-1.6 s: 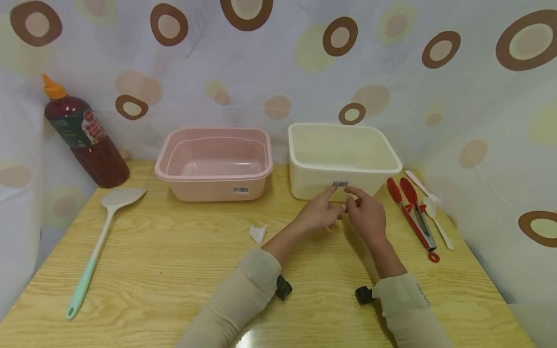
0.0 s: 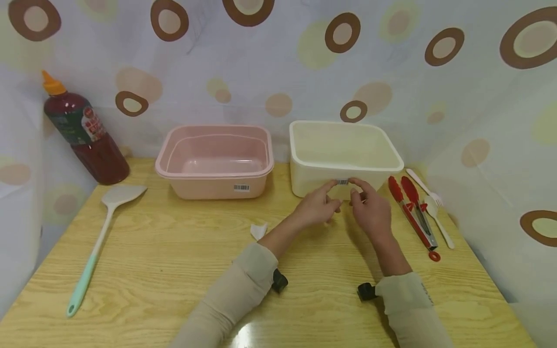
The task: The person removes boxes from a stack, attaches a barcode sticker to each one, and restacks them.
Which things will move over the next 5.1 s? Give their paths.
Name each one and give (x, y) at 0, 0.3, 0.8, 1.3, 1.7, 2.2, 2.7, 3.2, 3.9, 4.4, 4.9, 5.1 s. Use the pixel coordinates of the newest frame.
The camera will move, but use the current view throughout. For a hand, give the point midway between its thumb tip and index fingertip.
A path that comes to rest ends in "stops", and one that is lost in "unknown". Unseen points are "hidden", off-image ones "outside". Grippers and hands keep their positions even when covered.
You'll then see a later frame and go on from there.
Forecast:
left hand: (344, 188) (341, 190) (297, 197) (260, 192) (258, 193) (260, 193) (259, 190) (258, 193) (260, 193) (251, 196) (197, 187) (175, 182)
right hand: (354, 185) (352, 188) (347, 187) (339, 189) (338, 188) (338, 189) (338, 189) (338, 189) (338, 189) (343, 187) (373, 178) (389, 178)

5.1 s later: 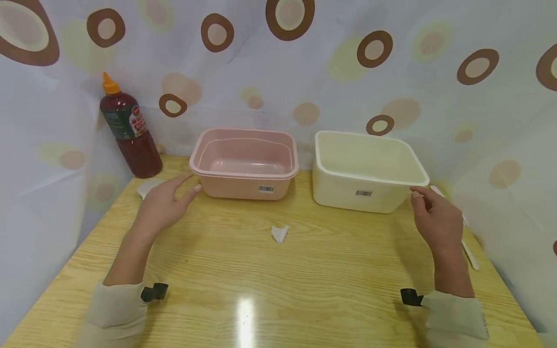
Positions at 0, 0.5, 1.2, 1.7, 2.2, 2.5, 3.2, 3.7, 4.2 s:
white plastic box: (368, 172) (368, 172) (368, 172) (367, 171) (367, 171) (366, 171) (376, 149) (368, 114) hidden
left hand: (208, 179) (194, 170) (196, 148) (210, 142) (213, 143) (213, 144) (218, 144) (221, 141) unknown
right hand: (415, 191) (435, 184) (429, 157) (417, 152) (417, 155) (416, 156) (431, 135) (430, 105) unknown

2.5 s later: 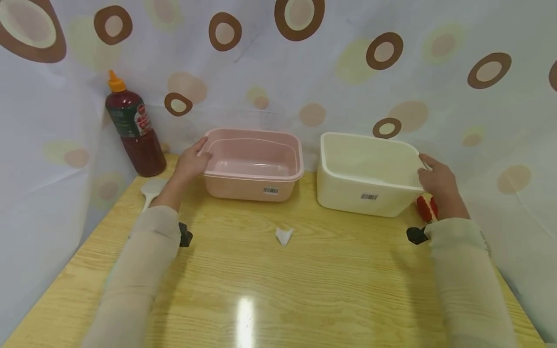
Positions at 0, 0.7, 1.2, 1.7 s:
white plastic box: (372, 174) (383, 152) (377, 117) hidden
right hand: (424, 160) (439, 139) (440, 109) unknown

